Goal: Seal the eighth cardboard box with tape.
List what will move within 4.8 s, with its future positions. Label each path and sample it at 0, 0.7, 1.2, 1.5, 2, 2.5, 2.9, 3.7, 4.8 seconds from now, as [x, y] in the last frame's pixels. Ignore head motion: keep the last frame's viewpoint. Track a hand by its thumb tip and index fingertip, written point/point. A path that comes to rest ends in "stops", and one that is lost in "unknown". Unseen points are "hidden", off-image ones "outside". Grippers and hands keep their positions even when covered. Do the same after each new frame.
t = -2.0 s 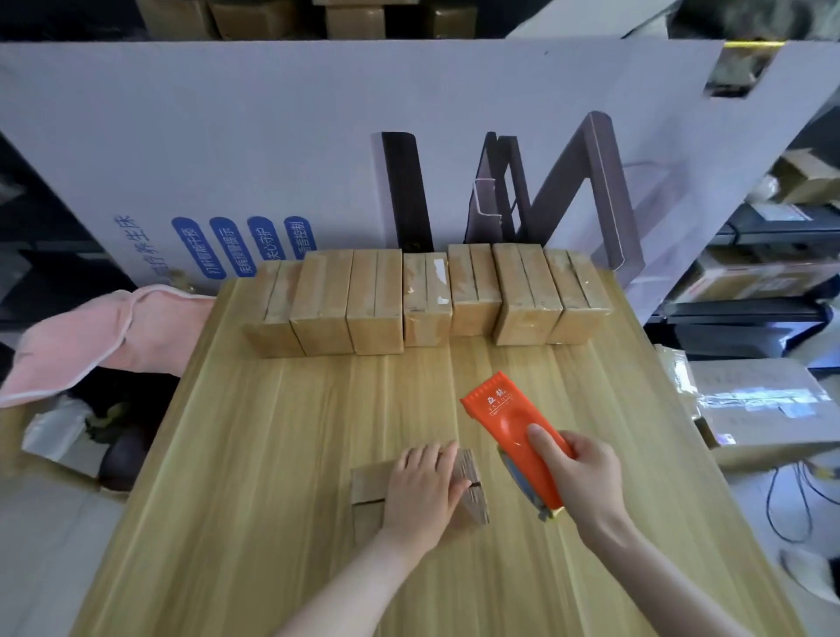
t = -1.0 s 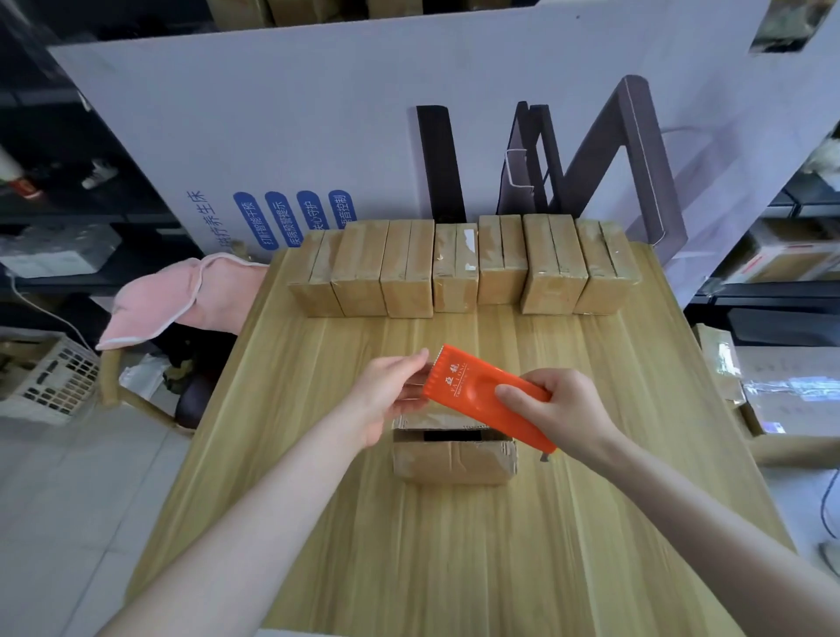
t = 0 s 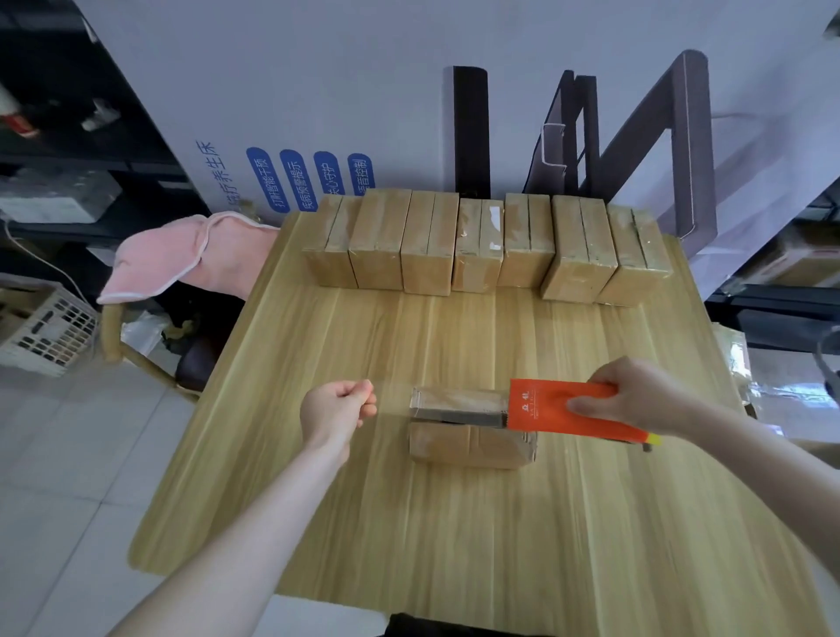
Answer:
small cardboard box: [472, 427] [472, 427] [471, 426] [469, 424] [474, 423] [480, 416] [484, 414] [471, 412] [450, 450]
orange tape dispenser: [577, 410] [537, 419] [536, 420] [537, 420] [539, 425] [634, 424] [582, 430] [583, 411] [545, 375]
left hand: [363, 387]/[367, 391] [374, 414]/[376, 418] [406, 420]/[400, 429] [417, 407]/[409, 402] [474, 392]/[469, 386] [472, 390]/[465, 392] [472, 390]/[464, 393] [477, 406]/[447, 387] [482, 337]/[483, 335]
right hand: [565, 402]/[597, 411] [525, 403]/[556, 407] [527, 408]/[557, 413] [527, 409]/[557, 415] [528, 412]/[557, 419] [627, 416]/[647, 426] [568, 421]/[599, 422] [582, 399]/[603, 422] [552, 370]/[559, 384]

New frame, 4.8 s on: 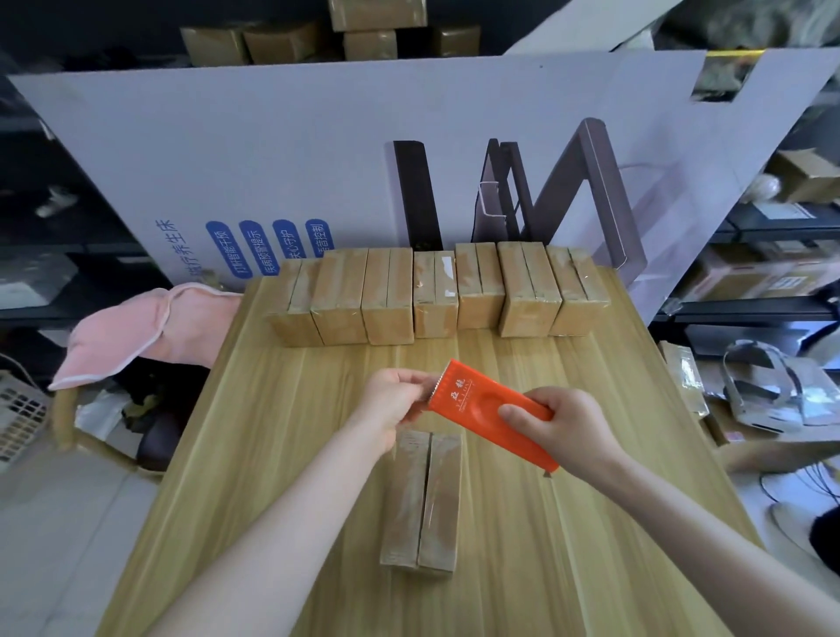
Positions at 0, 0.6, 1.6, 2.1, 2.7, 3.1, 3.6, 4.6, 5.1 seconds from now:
small cardboard box: [423, 502] [423, 502] [431, 504] [424, 503] [461, 469] [459, 468] [461, 465] [464, 470] [418, 482]
orange tape dispenser: [496, 415] [557, 430] [500, 455] [489, 444] [482, 427] [470, 428] [477, 427] [483, 425] [481, 419]
left hand: [438, 384]/[438, 382] [366, 408]/[366, 406] [385, 432]/[395, 438] [411, 441]/[405, 434] [422, 458]/[406, 474] [420, 411]/[415, 413] [398, 407]/[406, 412] [433, 437]/[426, 422] [399, 452]/[387, 437]
right hand: [500, 410]/[510, 422] [548, 423]/[572, 432] [493, 445]/[516, 457] [479, 437]/[476, 442] [485, 404]/[502, 437] [472, 416]/[492, 444] [482, 415]/[497, 444] [489, 412]/[498, 443] [490, 407]/[494, 433]

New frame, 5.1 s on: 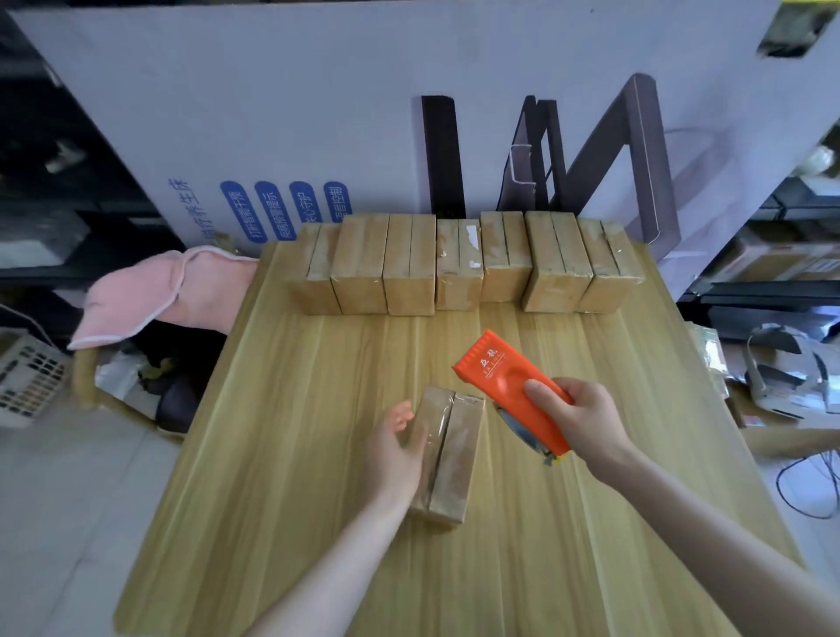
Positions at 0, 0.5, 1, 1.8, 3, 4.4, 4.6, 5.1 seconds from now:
small cardboard box: [444, 454] [432, 456] [432, 456] [432, 456] [445, 450] [459, 443] [471, 443] [469, 442]
orange tape dispenser: [516, 394] [507, 389] [493, 374] [567, 408] [515, 413] [520, 391] [505, 400] [505, 398]
left hand: [426, 424]/[413, 409] [441, 336]/[458, 357] [418, 342]/[432, 338] [384, 378]/[382, 365] [437, 395]/[430, 392] [427, 404]/[414, 401] [427, 421]/[417, 430] [424, 391]/[405, 367]
right hand: [527, 383]/[529, 409] [512, 380]/[520, 398] [493, 366]/[510, 388] [558, 395]/[583, 406] [508, 408]/[528, 419] [526, 379]/[539, 410] [516, 382]/[522, 421] [515, 385]/[515, 421]

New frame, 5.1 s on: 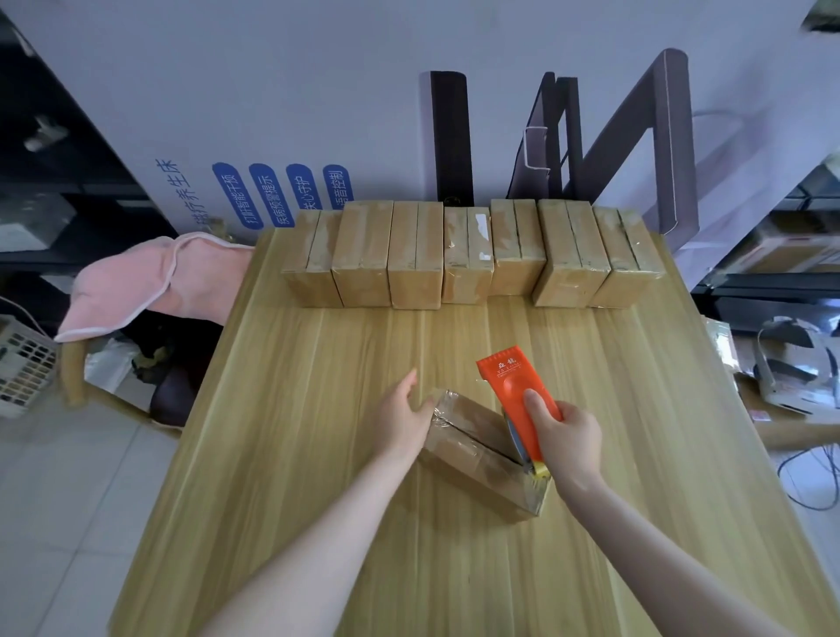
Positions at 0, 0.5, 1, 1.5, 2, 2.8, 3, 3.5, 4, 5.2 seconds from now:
small cardboard box: [483, 453] [484, 454] [482, 453] [486, 453] [477, 465] [217, 360] [191, 329] [210, 251] [262, 249] [266, 255]
orange tape dispenser: [521, 405] [519, 404] [517, 404] [513, 404] [529, 392] [352, 332] [296, 315] [284, 285] [324, 282] [352, 397]
left hand: [433, 394]/[412, 368] [442, 385]/[452, 394] [448, 380]/[447, 371] [452, 409]/[446, 394] [438, 454]/[428, 456] [164, 384]/[171, 400] [141, 348]/[150, 362] [181, 261]/[184, 277] [249, 255]/[236, 268] [266, 416]/[281, 409]
right hand: [532, 391]/[532, 429] [533, 390]/[538, 429] [532, 390]/[533, 428] [526, 390]/[527, 425] [544, 381]/[547, 419] [358, 316]/[365, 349] [306, 300]/[312, 338] [294, 269]/[294, 304] [332, 270]/[333, 300] [363, 387]/[366, 432]

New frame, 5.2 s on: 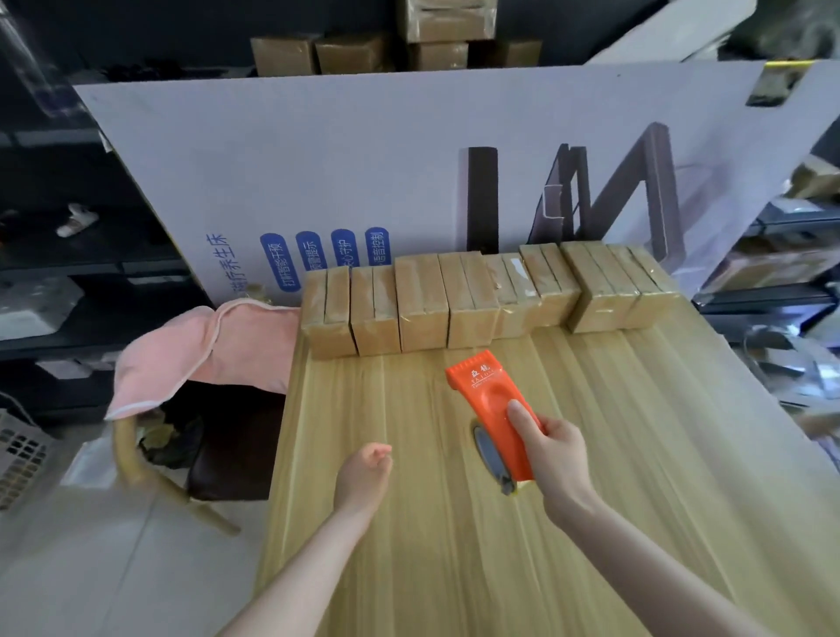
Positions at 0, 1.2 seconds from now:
orange tape dispenser: [496, 416] [556, 386]
left hand: [383, 456]/[391, 449] [524, 455]/[523, 450]
right hand: [510, 405]/[512, 447] [565, 400]/[565, 393]

